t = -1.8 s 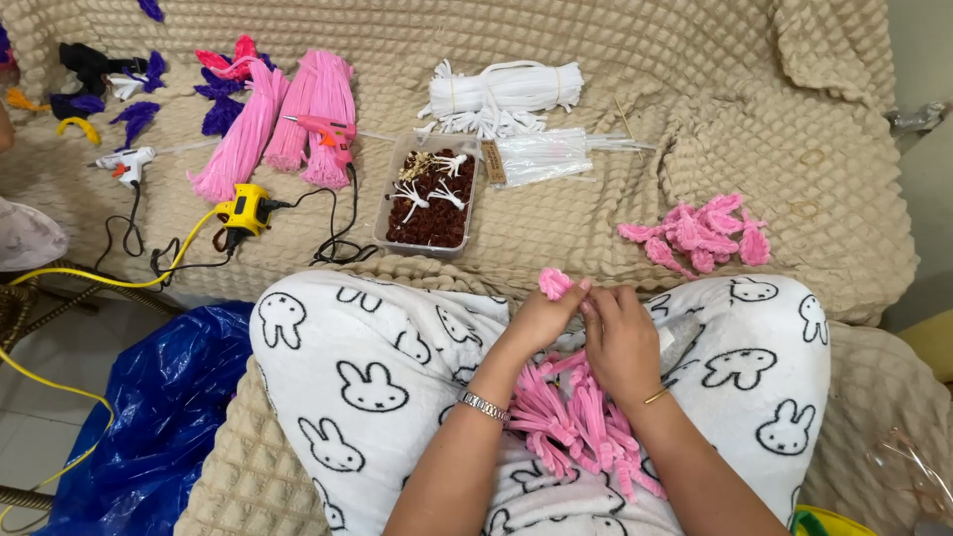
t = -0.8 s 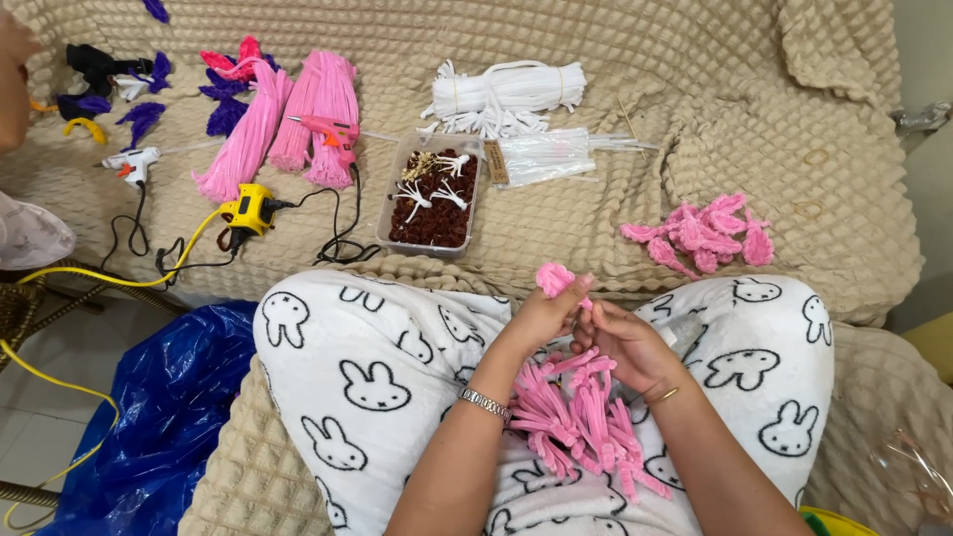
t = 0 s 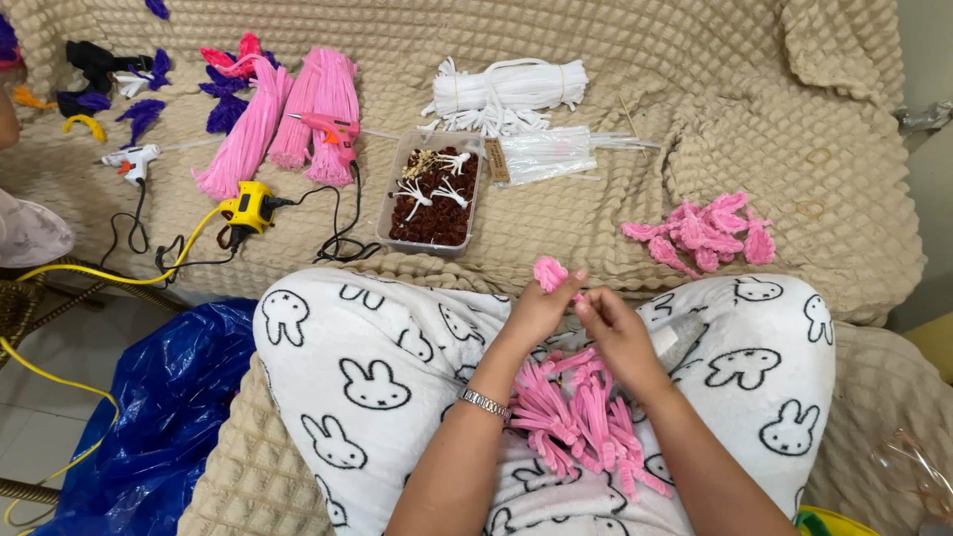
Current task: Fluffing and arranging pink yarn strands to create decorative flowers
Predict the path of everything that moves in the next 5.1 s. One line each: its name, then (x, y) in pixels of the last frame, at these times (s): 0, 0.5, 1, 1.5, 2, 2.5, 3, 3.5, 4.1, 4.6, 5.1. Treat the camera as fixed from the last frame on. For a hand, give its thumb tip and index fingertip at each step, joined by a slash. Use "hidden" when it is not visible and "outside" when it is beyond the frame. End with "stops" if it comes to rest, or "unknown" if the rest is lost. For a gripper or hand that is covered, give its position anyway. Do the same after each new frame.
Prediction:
pink pipe-cleaner petal: (551, 274) (570, 283) (578, 296) (559, 277) (562, 285) (575, 290) (564, 282) (572, 291) (579, 280) (623, 248) hidden
left hand: (583, 282)/(571, 304) (597, 293)/(589, 306) (597, 303)/(600, 308) (587, 285)/(578, 302) (590, 296)/(578, 315) (594, 301)/(585, 323) (595, 283)/(588, 302) (604, 290)/(595, 302) (581, 265)/(574, 284) (542, 251)/(561, 268) (531, 248)/(559, 272)
right hand: (578, 305)/(578, 311) (607, 296)/(599, 302) (600, 305)/(603, 317) (582, 305)/(589, 305) (589, 305)/(595, 309) (602, 301)/(599, 315) (599, 296)/(596, 303) (600, 305)/(599, 319) (601, 293)/(587, 304) (636, 275)/(620, 288) (561, 387)/(544, 352)

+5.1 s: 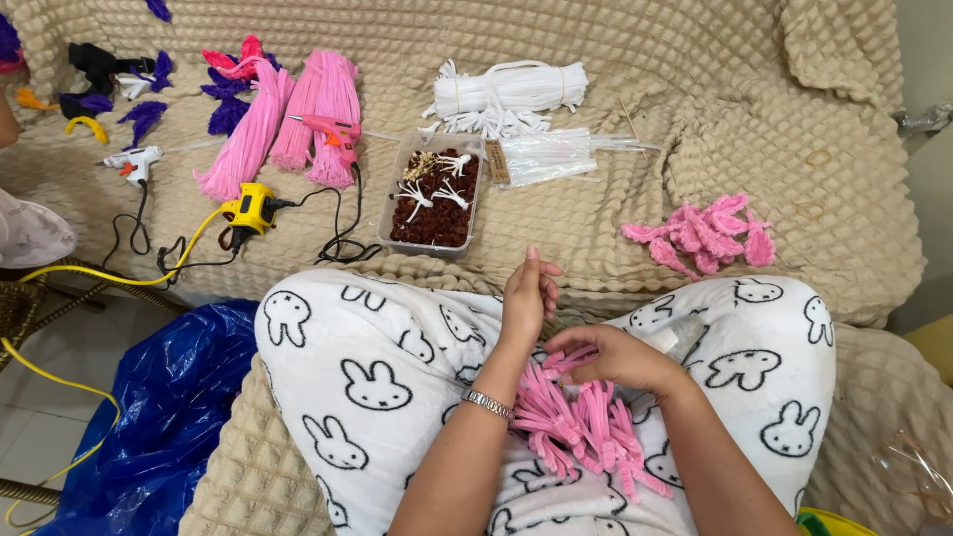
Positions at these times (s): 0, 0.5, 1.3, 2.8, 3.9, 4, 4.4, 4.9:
small bundle of pink pipe-cleaner strands: hidden (564, 363) (611, 317) (547, 277) (573, 306) (572, 306) (568, 305) (563, 302)
left hand: (531, 250)/(559, 274) (542, 254)/(561, 276) (599, 300)/(612, 281) (541, 251)/(551, 241) (584, 278)/(583, 277) (583, 277)/(582, 278) (584, 277)/(582, 279) (573, 271)/(573, 275)
right hand: (561, 388)/(544, 353) (551, 394)/(543, 364) (635, 281)/(640, 273) (564, 368)/(581, 384) (586, 299)/(583, 306) stops

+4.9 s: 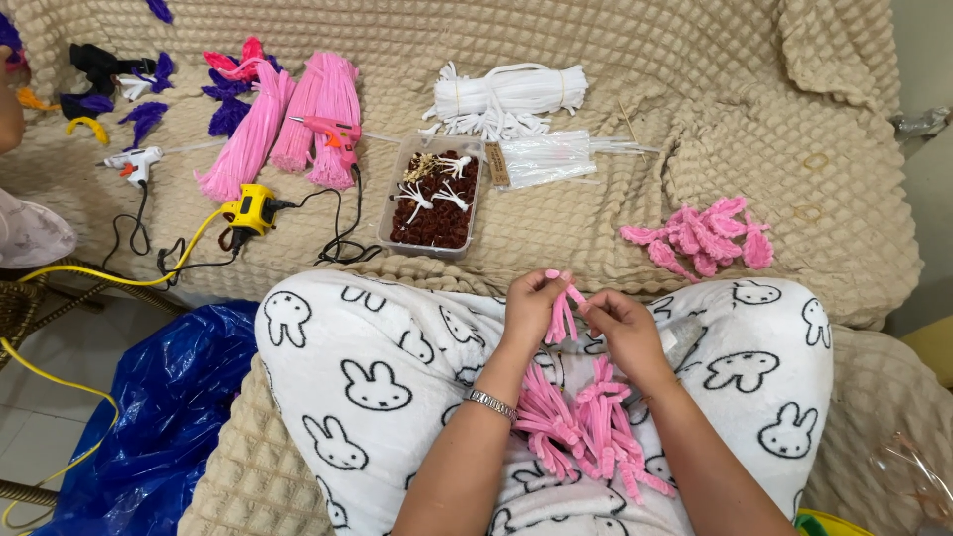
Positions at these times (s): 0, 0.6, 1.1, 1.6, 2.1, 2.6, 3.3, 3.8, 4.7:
small bundle of pink pipe-cleaner strands: (563, 304) (563, 300) (562, 297) (568, 301) (569, 300) (562, 289) (569, 290) (580, 314) (606, 305)
left hand: (573, 273)/(573, 277) (568, 273)/(567, 278) (567, 269)/(567, 273) (577, 274)/(574, 279) (578, 275)/(577, 279) (558, 272)/(562, 277) (562, 271)/(555, 268) (598, 284)/(590, 278) (600, 292)/(594, 279)
right hand: (583, 308)/(580, 312) (598, 303)/(595, 302) (581, 306)/(596, 293) (605, 294)/(606, 286) (626, 285)/(624, 282) (666, 270)/(664, 276) (680, 273)/(649, 248) (576, 315)/(583, 287) (601, 288)/(607, 280)

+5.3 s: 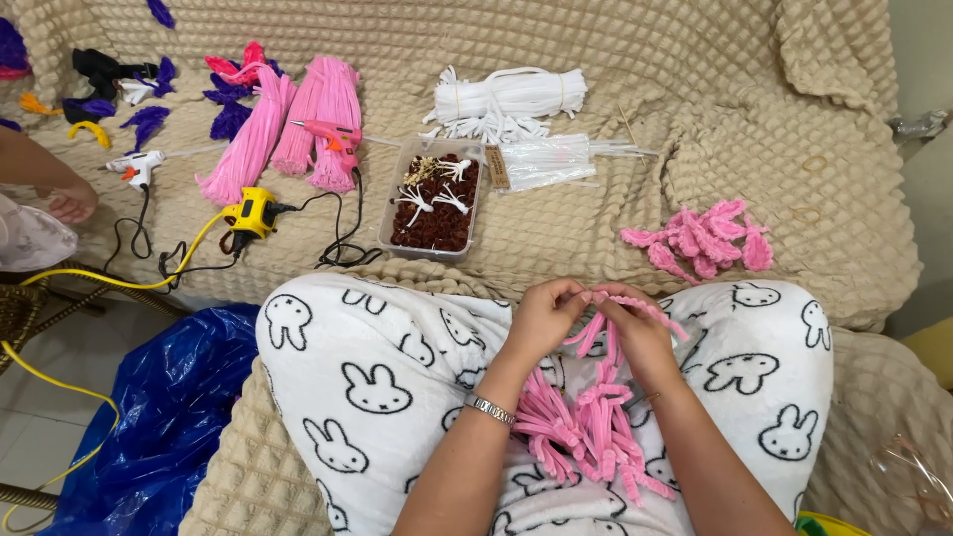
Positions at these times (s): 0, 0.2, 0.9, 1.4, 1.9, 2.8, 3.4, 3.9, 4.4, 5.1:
small bundle of pink pipe-cleaner strands: (605, 313) (604, 313) (605, 313) (606, 320) (608, 317) (606, 318) (605, 315) (603, 313) (607, 302) (630, 295)
left hand: (587, 298)/(590, 299) (579, 298)/(584, 301) (583, 291)/(587, 302) (585, 297)/(576, 309) (594, 299)/(590, 301) (580, 292)/(581, 298) (584, 298)/(588, 299) (557, 286)/(564, 286) (505, 265)/(512, 262) (541, 261)/(540, 262)
right hand: (592, 296)/(591, 284) (595, 295)/(591, 285) (597, 295)/(596, 286) (589, 302)/(588, 296) (595, 299)/(595, 290) (595, 297)/(592, 291) (598, 297)/(595, 289) (592, 304)/(589, 298) (603, 292)/(604, 283) (631, 283)/(641, 277)

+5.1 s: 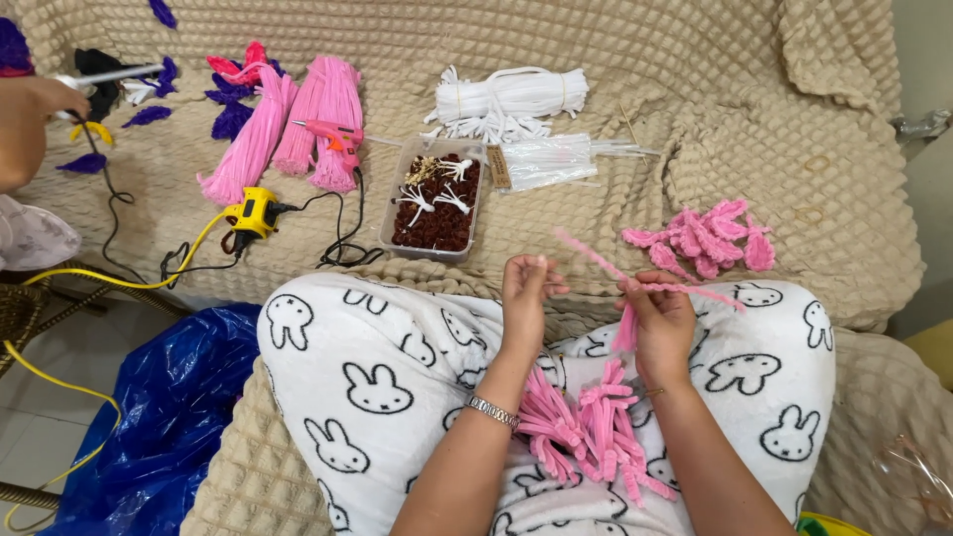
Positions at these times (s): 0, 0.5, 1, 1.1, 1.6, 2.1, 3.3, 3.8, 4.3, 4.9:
small bundle of pink pipe-cleaner strands: (631, 295) (597, 306) (609, 308) (606, 316) (598, 285) (614, 305) (616, 318) (606, 306) (603, 307) (612, 304)
left hand: (542, 260)/(541, 261) (598, 283)/(595, 280) (612, 310)/(615, 306) (612, 316)/(619, 315) (583, 298)/(578, 292) (608, 315)/(613, 314) (614, 329)/(624, 330) (606, 316)/(605, 313) (596, 303)/(590, 271) (601, 288)/(595, 284)
right hand: (632, 282)/(643, 276) (586, 301)/(596, 293) (613, 288)/(611, 283) (619, 289)/(611, 291) (590, 293)/(597, 288) (618, 289)/(616, 288) (614, 306)/(607, 312) (602, 290)/(605, 298) (589, 295)/(598, 302) (620, 287)/(626, 294)

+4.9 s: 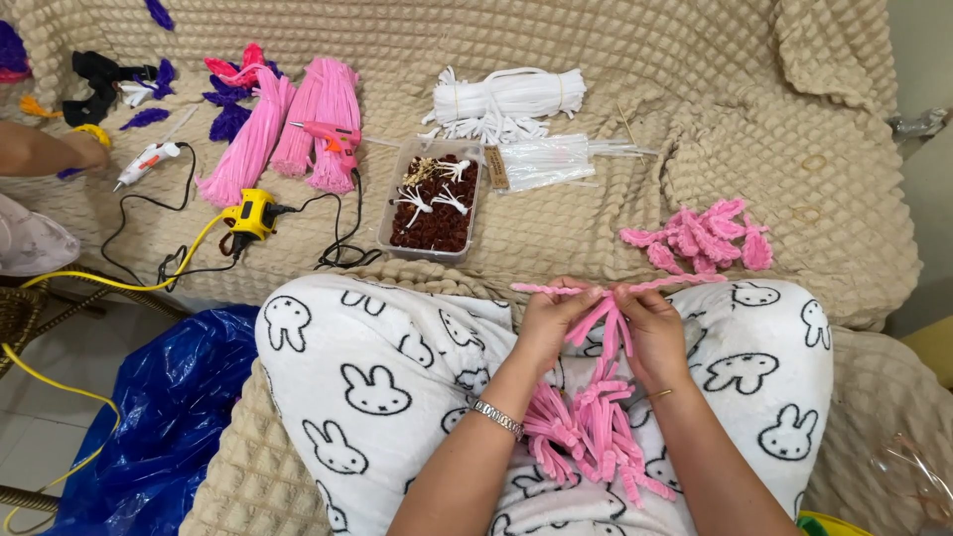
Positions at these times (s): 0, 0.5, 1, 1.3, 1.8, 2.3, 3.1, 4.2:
small bundle of pink pipe-cleaner strands: (609, 305) (592, 310) (581, 313) (582, 315) (569, 293) stops
left hand: (598, 289)/(592, 285) (585, 301)/(584, 294) (583, 305)/(579, 301) (579, 306)/(578, 302) (566, 282)/(560, 282) (563, 281)/(558, 275) (554, 277)/(548, 277) (564, 278)/(559, 275)
right hand: (617, 287)/(623, 295) (657, 274)/(647, 281) (684, 271)/(658, 282) (697, 275)/(660, 282) (660, 276)/(644, 274) (578, 321)/(572, 299) (576, 313)/(575, 303) (609, 295)/(606, 294)

